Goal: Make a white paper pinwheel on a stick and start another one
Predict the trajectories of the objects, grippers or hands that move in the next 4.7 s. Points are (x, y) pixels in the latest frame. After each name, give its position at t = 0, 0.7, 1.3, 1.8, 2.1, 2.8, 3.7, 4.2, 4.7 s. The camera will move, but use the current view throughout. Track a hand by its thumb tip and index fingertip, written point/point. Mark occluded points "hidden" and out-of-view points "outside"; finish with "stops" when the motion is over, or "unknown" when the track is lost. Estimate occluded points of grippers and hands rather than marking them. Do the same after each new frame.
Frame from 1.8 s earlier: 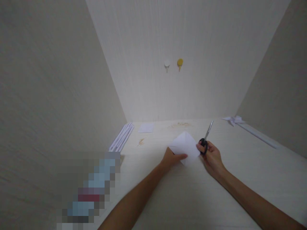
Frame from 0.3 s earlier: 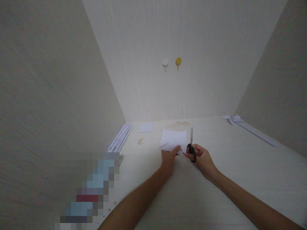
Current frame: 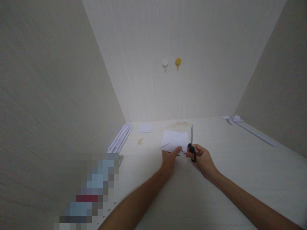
white paper square with diagonal slits: (175, 142) (175, 142) (174, 142) (175, 142) (175, 142) (176, 142) (159, 138) stops
black-handled scissors: (191, 144) (191, 144) (191, 145) (191, 144) (191, 144) (192, 144) (182, 156) stops
left hand: (181, 146)/(180, 149) (183, 147)/(181, 149) (181, 146)/(179, 148) (182, 147)/(180, 149) (182, 147)/(180, 148) (183, 148)/(181, 151) (163, 139)/(163, 139) stops
right hand: (184, 153)/(189, 152) (184, 153)/(189, 151) (184, 154)/(189, 152) (184, 154)/(189, 152) (184, 154)/(189, 152) (184, 154)/(190, 152) (182, 159)/(187, 164) stops

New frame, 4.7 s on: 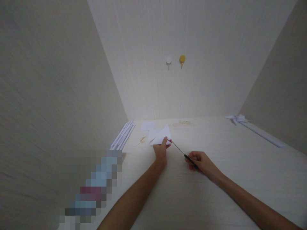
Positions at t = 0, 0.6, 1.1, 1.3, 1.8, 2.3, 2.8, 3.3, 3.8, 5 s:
white paper square with diagonal slits: (161, 136) (161, 136) (161, 136) (161, 136) (175, 140) (179, 141) (181, 142) (184, 146) (179, 140) (176, 139)
black-handled scissors: (184, 155) (184, 154) (184, 154) (184, 155) (194, 142) (196, 143) (197, 142) (206, 137) (201, 140) (192, 145)
left hand: (167, 137)/(165, 137) (167, 137)/(164, 136) (167, 137)/(164, 136) (166, 137)/(164, 136) (181, 145)/(179, 144) (186, 149)/(184, 146) (169, 137)/(176, 139) (185, 152)/(185, 147) (183, 145)/(182, 140) (181, 144)/(180, 149)
right hand: (183, 159)/(189, 163) (183, 160)/(189, 163) (183, 160)/(189, 164) (183, 160)/(189, 163) (188, 151)/(191, 151) (189, 152)/(194, 150) (192, 150)/(195, 148) (197, 145)/(201, 144) (193, 147)/(196, 146) (186, 158)/(191, 152)

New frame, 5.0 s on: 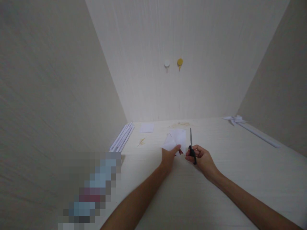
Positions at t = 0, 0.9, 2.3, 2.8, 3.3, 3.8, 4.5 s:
left hand: (180, 145)/(179, 150) (181, 146)/(181, 153) (187, 153)/(185, 149) (183, 148)/(181, 146) (184, 148)/(182, 146) (185, 150)/(182, 149) (187, 151)/(182, 148)

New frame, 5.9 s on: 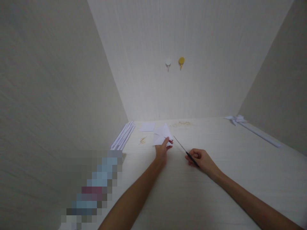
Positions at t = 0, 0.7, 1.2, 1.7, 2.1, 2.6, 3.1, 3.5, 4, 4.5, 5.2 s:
white paper square with diagonal slits: (163, 136) (162, 136) (162, 136) (162, 135) (163, 136) (163, 136) (163, 136) (163, 136) (180, 144) (180, 143) (178, 141)
black-handled scissors: (186, 152) (185, 155) (186, 154) (186, 155) (187, 155) (187, 155) (187, 155) (187, 154) (196, 144) stops
left hand: (169, 138)/(169, 139) (168, 137)/(167, 138) (168, 137)/(167, 138) (168, 137)/(167, 138) (169, 138)/(168, 138) (169, 138)/(168, 138) (169, 138)/(168, 138) (168, 138)/(167, 138) (188, 151)/(186, 155) (188, 151)/(186, 155) (186, 148)/(185, 154)
right hand: (184, 158)/(190, 159) (183, 161)/(191, 162) (184, 160)/(192, 162) (183, 161)/(192, 162) (184, 161)/(193, 162) (184, 161)/(192, 162) (184, 161)/(193, 162) (185, 160)/(193, 161) (189, 154)/(194, 151) stops

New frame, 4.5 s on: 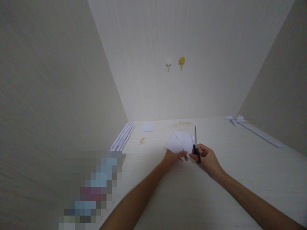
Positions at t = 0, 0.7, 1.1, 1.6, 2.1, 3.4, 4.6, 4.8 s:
black-handled scissors: (196, 145) (194, 146) (195, 145) (195, 145) (200, 141) (200, 140) (196, 143) (197, 142)
left hand: (188, 151)/(186, 156) (187, 149)/(185, 155) (184, 148)/(181, 145) (179, 145)/(179, 142) (179, 147)/(178, 143) (178, 146)/(177, 141) (182, 145)/(178, 143) (184, 146)/(182, 143)
right hand: (188, 155)/(194, 153) (188, 156)/(193, 154) (188, 155)/(194, 153) (189, 156)/(196, 154) (192, 149)/(197, 148) (193, 148)/(195, 146) (189, 149)/(193, 149) (190, 149)/(195, 150)

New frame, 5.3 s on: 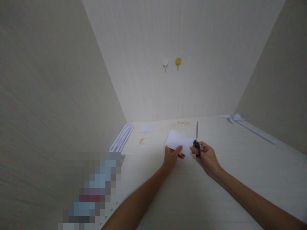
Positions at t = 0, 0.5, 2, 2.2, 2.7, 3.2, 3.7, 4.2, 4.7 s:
white paper square with diagonal slits: (180, 142) (179, 144) (176, 143) (176, 143) (178, 144) (165, 140) (161, 138) stops
black-handled scissors: (197, 141) (196, 141) (192, 143) (192, 143) (193, 143) (187, 146) (185, 154) stops
left hand: (184, 146)/(183, 146) (185, 149)/(185, 153) (183, 146)/(183, 154) (183, 147)/(183, 155) (186, 148)/(185, 153) (171, 140)/(173, 143) (166, 138)/(168, 141) stops
right hand: (189, 148)/(193, 147) (189, 149)/(193, 148) (186, 153)/(191, 151) (186, 153)/(192, 151) (187, 153)/(193, 151) (187, 151)/(189, 154) (184, 157)/(189, 162) stops

